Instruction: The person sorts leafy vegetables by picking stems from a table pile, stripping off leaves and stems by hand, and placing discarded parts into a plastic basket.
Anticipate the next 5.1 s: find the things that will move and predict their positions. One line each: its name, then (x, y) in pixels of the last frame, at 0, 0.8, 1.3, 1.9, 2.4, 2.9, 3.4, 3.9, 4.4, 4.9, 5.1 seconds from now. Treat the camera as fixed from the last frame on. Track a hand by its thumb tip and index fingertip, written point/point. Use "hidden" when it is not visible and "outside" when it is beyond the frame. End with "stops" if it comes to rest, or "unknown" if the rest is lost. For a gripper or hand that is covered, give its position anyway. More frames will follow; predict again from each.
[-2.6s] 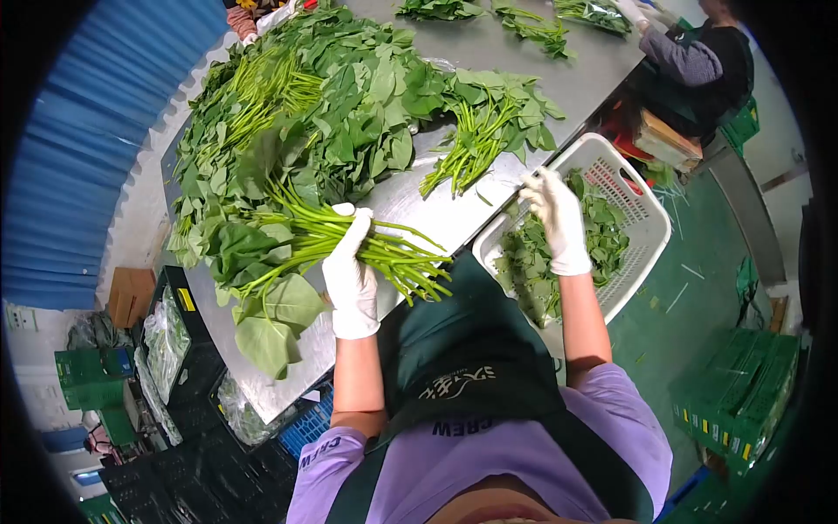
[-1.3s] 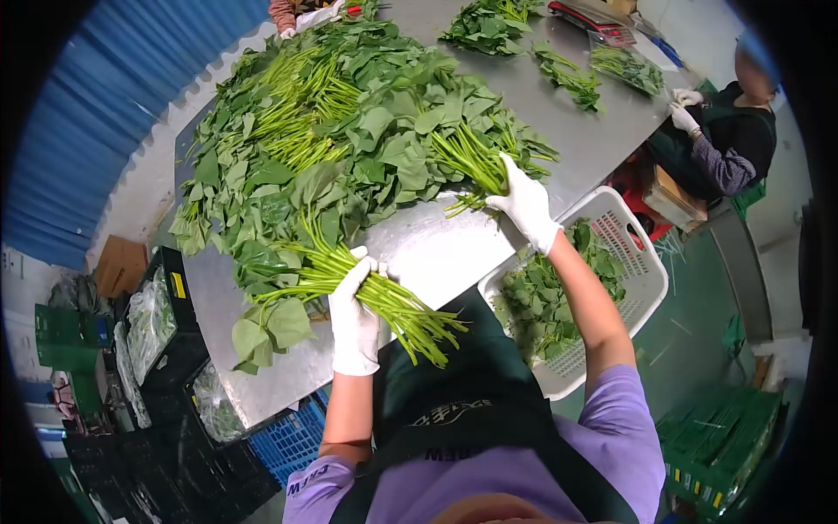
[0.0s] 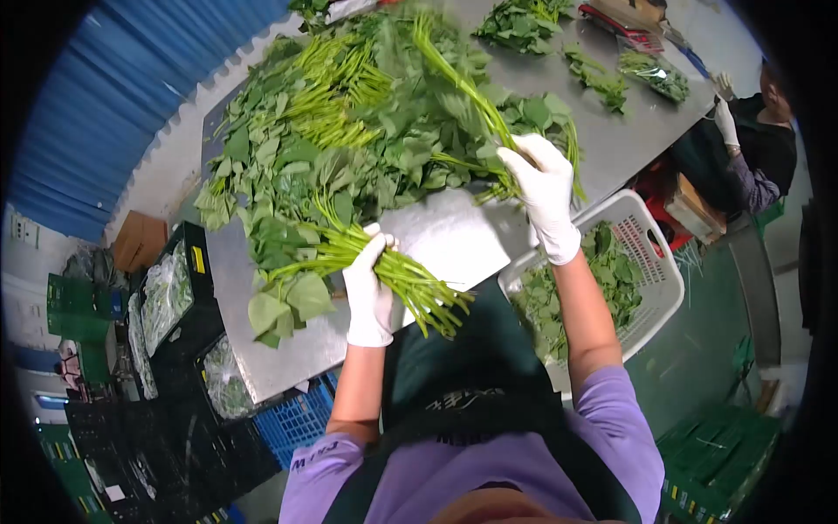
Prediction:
large bunch of leafy stems: (343, 249) (393, 200) (444, 213) (377, 196) (446, 213) (374, 202) (327, 229) (319, 236) (375, 206) (400, 206) (405, 209)
leafy green stem: (471, 92) (431, 185) (478, 209) (423, 205) hidden hidden hidden hidden hidden hidden hidden
leafy green stem: hidden hidden hidden hidden hidden hidden (596, 111) (484, 111) (420, 174) (446, 215) hidden
left hand: (381, 236)/(375, 227) (443, 215)/(437, 203) (488, 224)/(484, 213) (418, 202)/(420, 197) (495, 246)/(485, 224) (419, 214)/(407, 185) (364, 229)/(351, 210) (351, 237)/(345, 219) (416, 211)/(407, 193) (450, 216)/(435, 198) (450, 228)/(441, 205)
right hand: (496, 157)/(498, 148) (470, 237)/(483, 199) (509, 212)/(492, 208) (595, 304)/(605, 285) (528, 259)/(523, 262) (611, 212)/(616, 209) (612, 160)/(600, 170) (543, 154)/(529, 159) (494, 236)/(486, 223) (625, 243)/(605, 228) (591, 235)/(564, 221)

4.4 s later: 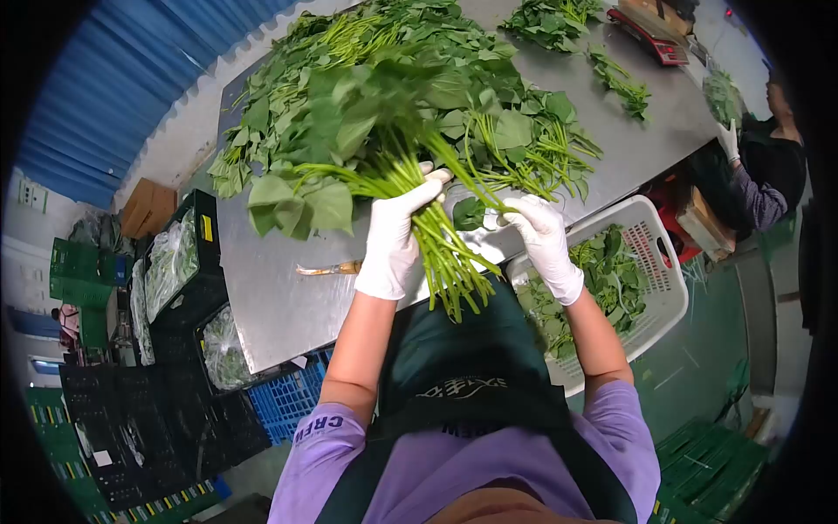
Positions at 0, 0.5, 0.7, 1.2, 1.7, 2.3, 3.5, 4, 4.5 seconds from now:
large bunch of leafy stems: (395, 177) (420, 180) (424, 183) (416, 186) (363, 197) (412, 189) (361, 196) (365, 195) (371, 181)
leafy green stem: (443, 151) (465, 193) hidden hidden hidden hidden hidden hidden hidden
leafy green stem: hidden hidden hidden hidden (488, 138) (449, 184) hidden hidden hidden
leafy green stem: hidden hidden hidden hidden hidden hidden hidden (567, 71) (500, 111)
left hand: (436, 185)/(427, 168) (469, 194)/(455, 176) (468, 205)/(461, 183) (457, 206)/(444, 183) (395, 204)/(389, 191) (445, 199)/(443, 188) (392, 199)/(386, 186) (396, 200)/(392, 187) (408, 191)/(401, 177)
right hand: (509, 219)/(503, 205) (637, 241)/(619, 224) (605, 229)/(580, 213) (600, 219)/(592, 206) (514, 173)/(521, 167) (484, 244)/(492, 238) (593, 172)/(590, 153) (608, 170)/(612, 161) (527, 220)/(522, 209)

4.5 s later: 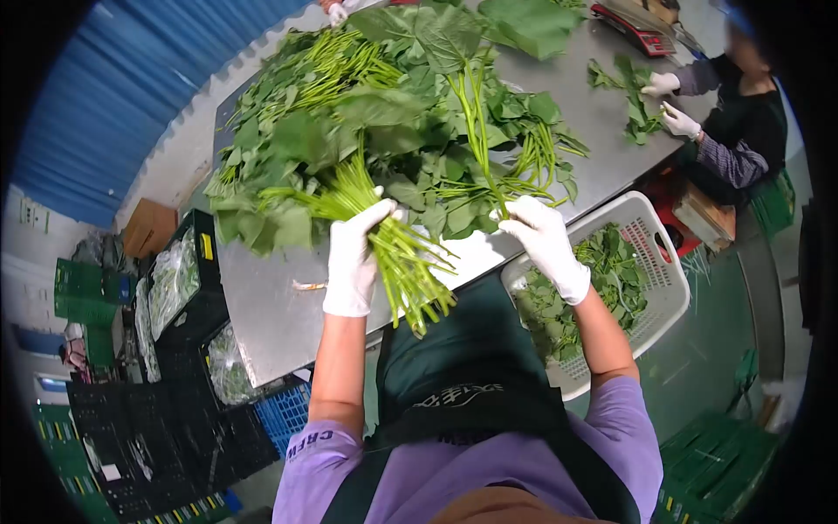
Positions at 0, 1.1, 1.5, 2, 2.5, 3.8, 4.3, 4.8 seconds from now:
large bunch of leafy stems: (351, 196) (381, 192) (397, 202) (365, 209) (347, 213) (427, 186) (437, 185) (393, 180)
leafy green stem: hidden hidden hidden (526, 157) (471, 120) (458, 178) hidden hidden
left hand: (386, 204)/(381, 190) (412, 207)/(411, 190) (438, 215)/(434, 205) (396, 225)/(397, 210) (370, 216)/(373, 205) (466, 208)/(467, 195) (466, 205)/(462, 197) (419, 210)/(418, 184)
right hand: (508, 225)/(503, 214) (566, 217)/(556, 203) (504, 227)/(498, 235) (549, 195)/(546, 180) (546, 157)/(551, 149) (483, 230)/(471, 230) (515, 227)/(512, 220) (574, 262)/(573, 250)

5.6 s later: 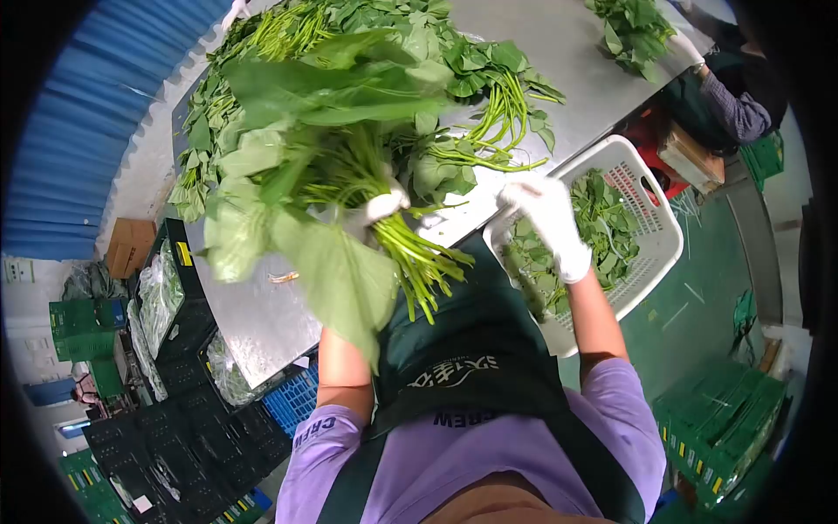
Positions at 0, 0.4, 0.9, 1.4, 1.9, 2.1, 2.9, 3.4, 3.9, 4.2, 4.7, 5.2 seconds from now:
large bunch of leafy stems: (356, 181) (310, 187) (348, 186) (397, 173) (414, 169) (419, 167) (424, 168) (363, 165) (304, 191) (294, 192) (324, 179) (386, 157)
leafy green stem: (469, 157) (463, 156) (498, 107) (441, 160) hidden hidden hidden hidden hidden hidden hidden hidden
leafy green stem: hidden hidden hidden hidden hidden hidden hidden hidden (448, 143) (447, 137) (500, 101) (428, 152)
broad green leaf with stalk: hidden hidden hidden hidden (534, 146) (529, 153) (517, 135) (600, 188) hidden hidden hidden hidden
left hand: (391, 202)/(387, 171) (341, 204)/(339, 187) (389, 191)/(392, 183) (431, 189)/(426, 175) (444, 196)/(432, 171) (449, 196)/(441, 174) (462, 195)/(448, 176) (408, 179)/(408, 168) (334, 198)/(338, 185) (329, 201)/(331, 191) (356, 192)/(364, 188) (422, 185)/(421, 172)
right hand: (508, 197)/(501, 188) (529, 169)/(526, 164) (488, 198)/(475, 204) (455, 237)/(465, 247) (457, 240)/(466, 246) (464, 227)/(463, 234) (495, 202)/(487, 179) (543, 205)/(543, 197) (488, 147)/(490, 139) (495, 143)/(499, 135) (502, 161)/(489, 160) (458, 220)/(452, 221)

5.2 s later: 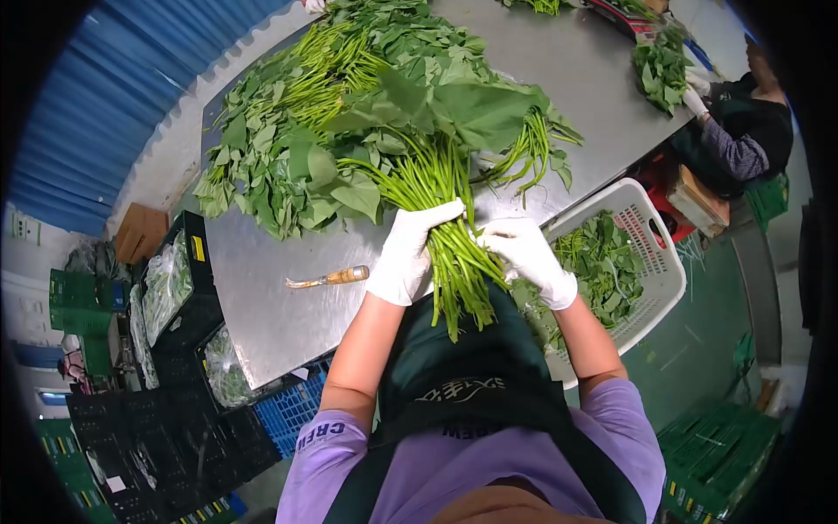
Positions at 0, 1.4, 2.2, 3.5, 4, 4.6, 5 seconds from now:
large bunch of leafy stems: (426, 177) (421, 190) (259, 268) (528, 281) (551, 299) (452, 296) (387, 333)
curved knife with wooden handle: (329, 278) (329, 278) hidden (601, 285) (584, 260) (557, 224) (429, 217)
left hand: (456, 206)/(455, 194) (453, 226)/(448, 210) (312, 301)/(307, 291) (561, 272)/(552, 269) (585, 295)/(581, 283) (485, 254)/(489, 240) (386, 290)/(400, 285)
right hand: (484, 241)/(477, 243) (425, 289)/(413, 270) (321, 353)/(318, 351) (594, 287)/(603, 283) (592, 324)/(597, 326) (547, 251)/(556, 248) (442, 230)/(443, 217)

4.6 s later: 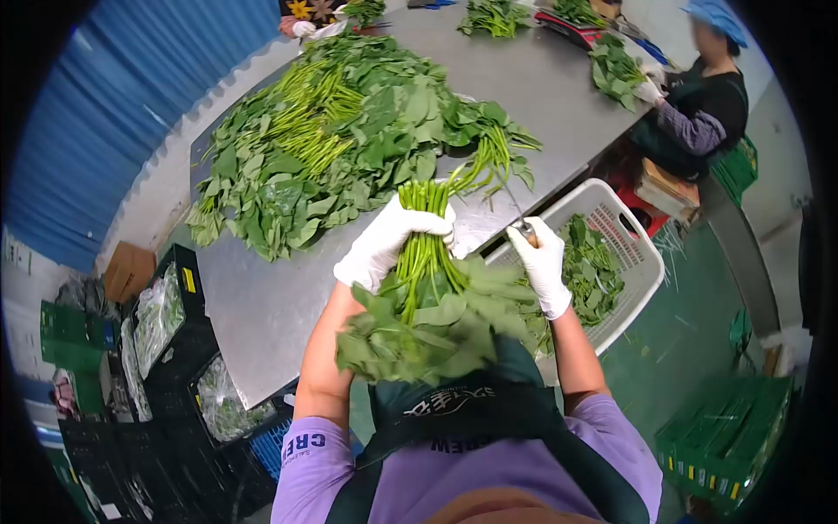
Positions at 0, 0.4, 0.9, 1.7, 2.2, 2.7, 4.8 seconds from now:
large bunch of leafy stems: (426, 269) (363, 308) (229, 307) (435, 242) (558, 113) (542, 59) (542, 95)
curved knife with wooden handle: (519, 214) (404, 221) (345, 256) (351, 253) stops
left hand: (449, 228)/(452, 218) (368, 268)/(380, 265) (230, 300)/(219, 297) (464, 300)/(479, 288) (465, 271)/(468, 236) (460, 264)/(437, 216) unknown
right hand: (511, 236)/(519, 233) (415, 226)/(415, 215) (356, 255)/(357, 246) (458, 272)/(433, 270) (567, 139)/(549, 137) (552, 77)/(567, 65) unknown

